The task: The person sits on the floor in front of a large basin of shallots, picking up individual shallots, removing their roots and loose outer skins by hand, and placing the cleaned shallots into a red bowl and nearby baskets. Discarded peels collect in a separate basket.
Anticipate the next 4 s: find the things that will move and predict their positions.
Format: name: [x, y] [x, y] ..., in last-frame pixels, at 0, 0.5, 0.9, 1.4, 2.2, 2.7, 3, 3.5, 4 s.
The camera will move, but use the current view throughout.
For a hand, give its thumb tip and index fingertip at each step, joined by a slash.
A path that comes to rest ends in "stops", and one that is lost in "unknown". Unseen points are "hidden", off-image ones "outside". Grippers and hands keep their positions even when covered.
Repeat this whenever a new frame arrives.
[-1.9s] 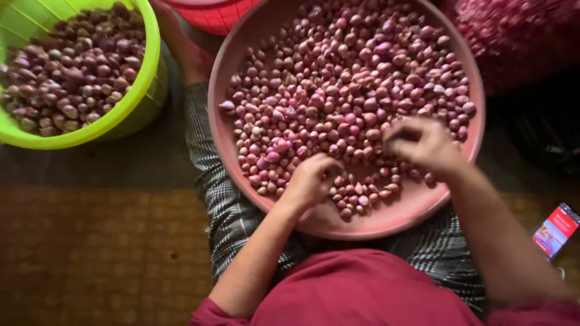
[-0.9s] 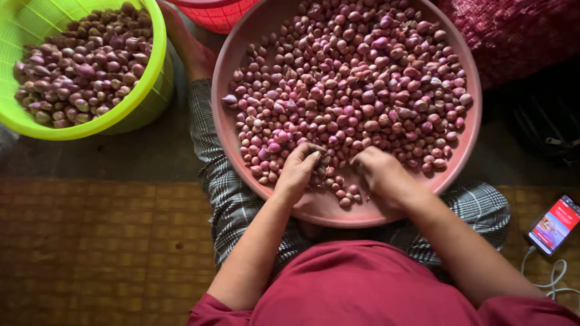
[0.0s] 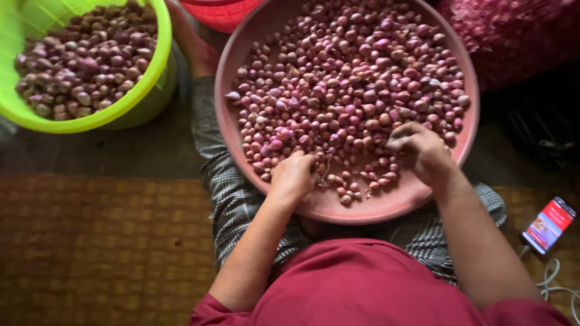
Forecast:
left hand: [316, 175]/[314, 165] [331, 147]/[337, 160] [316, 141]/[327, 159] [307, 130]/[321, 147] [296, 118]/[299, 122] [314, 125]/[313, 120] [304, 136]/[306, 137] [302, 132]/[302, 131] [285, 114]/[286, 118]
right hand: [396, 142]/[393, 135] [369, 159]/[372, 148] [374, 159]/[368, 148] [341, 134]/[336, 120] [335, 121]/[336, 115] [323, 127]/[326, 118] [342, 112]/[342, 111] [355, 106]/[348, 104] [334, 139]/[331, 130]

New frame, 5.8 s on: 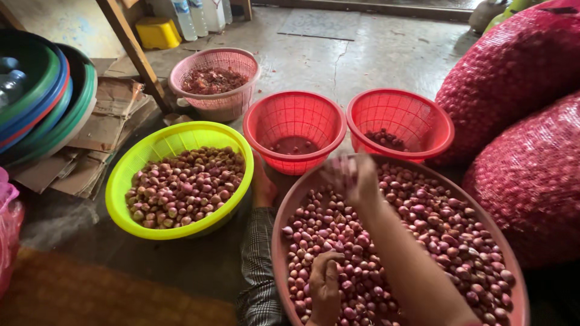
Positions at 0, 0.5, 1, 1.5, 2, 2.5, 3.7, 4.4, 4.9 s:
handful of shallots: hidden hidden hidden hidden hidden hidden [367, 317] [346, 315] [346, 312]
left hand: [331, 260]/[341, 256] [333, 282]/[336, 278] outside outside [339, 309]/[349, 302] outside/[354, 323] [355, 284]/[378, 294] [339, 278]/[351, 293] [341, 276]/[351, 287]
right hand: [363, 146]/[343, 151] [399, 184]/[375, 183] outside/[421, 323] outside/[413, 316] [379, 323]/[372, 314] [426, 319]/[417, 303] [411, 289]/[395, 287] [377, 291]/[379, 277] [405, 268]/[409, 260]

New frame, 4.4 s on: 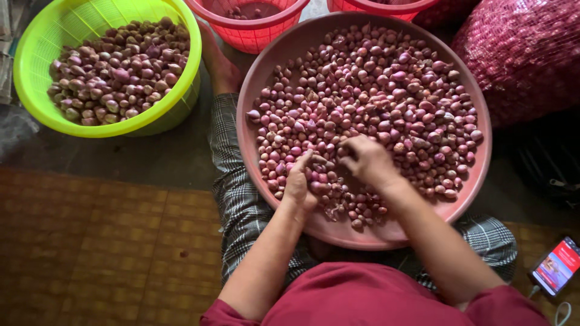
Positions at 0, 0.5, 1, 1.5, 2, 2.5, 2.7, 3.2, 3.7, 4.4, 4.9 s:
handful of shallots: [317, 178] [315, 176] [321, 179] [324, 175] [327, 172] [330, 168] [328, 167] [334, 167] [356, 174] hidden hidden
left hand: [309, 150]/[321, 161] [310, 147]/[320, 155] [323, 153]/[328, 155] [335, 158]/[339, 160] [341, 157]/[345, 160] [316, 142]/[335, 139] [311, 145]/[332, 140] [314, 147]/[331, 144] [354, 170]/[367, 159] [317, 160]/[334, 156] [359, 186]/[364, 176]
right hand: [343, 155]/[345, 143] [370, 133]/[375, 125] [400, 126]/[393, 128] [385, 139]/[385, 144] [372, 138]/[380, 127] [358, 153]/[349, 152] [365, 146]/[348, 149] [356, 159]/[347, 151] [361, 163]/[345, 158] outside [375, 186]/[371, 175]

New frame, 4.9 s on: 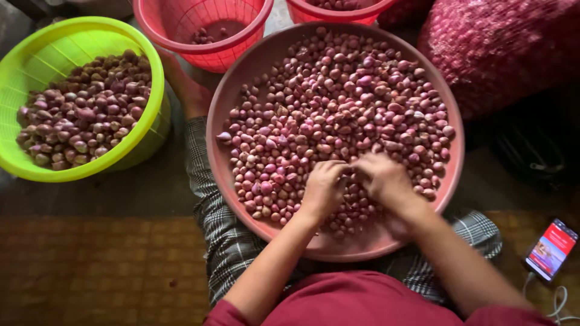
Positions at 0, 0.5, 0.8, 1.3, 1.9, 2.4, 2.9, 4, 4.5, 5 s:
small red bowl of peeled shallots: hidden hidden hidden hidden hidden outside outside outside outside [159, 255]
purple shallot: hidden hidden hidden hidden [346, 180] [325, 182] [202, 298] hidden hidden [213, 262]
left hand: [344, 178]/[347, 167] [339, 188]/[345, 181] [327, 179]/[333, 171] [335, 186]/[338, 172] [345, 178]/[347, 178] [322, 181]/[321, 179] [196, 303]/[197, 298] outside outside [223, 270]/[212, 259]
right hand: [361, 176]/[355, 165] [361, 192]/[355, 177] [358, 181]/[365, 179] [362, 181]/[357, 172] [356, 186]/[349, 172] [331, 177]/[326, 174] [207, 294]/[204, 291] outside outside [221, 221]/[190, 240]

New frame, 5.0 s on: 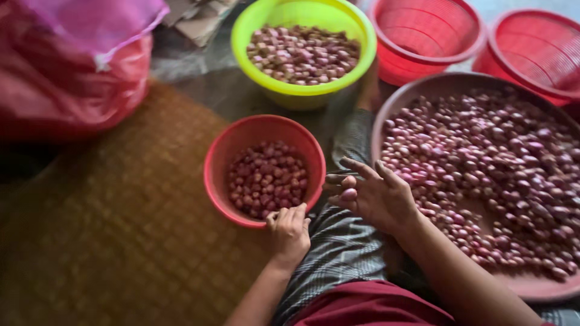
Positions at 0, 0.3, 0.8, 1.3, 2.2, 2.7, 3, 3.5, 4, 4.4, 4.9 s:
small red bowl of peeled shallots: [265, 171] [361, 100] stops
purple shallot: [349, 194] [382, 183] [303, 164] hidden hidden hidden hidden hidden hidden hidden hidden
left hand: [308, 220]/[306, 204] [363, 191]/[360, 170] [308, 160]/[303, 148] [393, 173]/[394, 155] [445, 192]/[445, 185] [428, 195]/[428, 191] [430, 195]/[429, 191] [433, 194]/[432, 192] [336, 157]/[331, 137] [408, 164]/[414, 150] [410, 177]/[406, 176]
right hand: [382, 162]/[345, 161] [418, 155]/[378, 152] [347, 171]/[336, 144] [472, 191]/[472, 182] [451, 198]/[457, 180] [446, 197]/[455, 181] [443, 199]/[451, 185] [442, 197]/[460, 178] [461, 184]/[460, 175] [415, 177]/[417, 170] [411, 185]/[416, 173]

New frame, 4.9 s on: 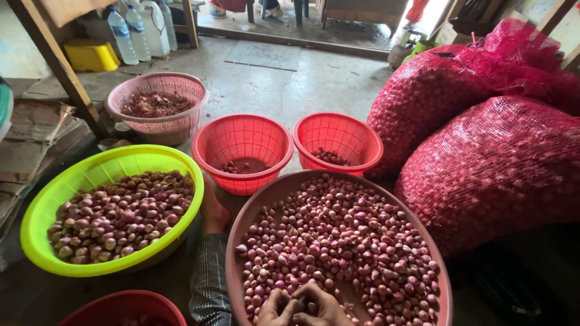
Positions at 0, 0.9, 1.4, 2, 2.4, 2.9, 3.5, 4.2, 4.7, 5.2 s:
left hand: [297, 298]/[294, 297] [290, 296]/[310, 306] [284, 300]/[285, 301] [283, 325]/[283, 322] [279, 315]/[271, 309] [286, 305]/[285, 307] [312, 313]/[309, 309] [309, 290]/[304, 296] [311, 292]/[309, 296] [315, 294]/[314, 299]
right hand: [297, 317]/[296, 300] [344, 283]/[325, 274] [315, 319]/[302, 311] outside/[306, 323] outside/[282, 320] [332, 280]/[325, 280] [337, 285]/[331, 277] [310, 316]/[305, 305] [318, 305]/[313, 291] [317, 313]/[315, 304]

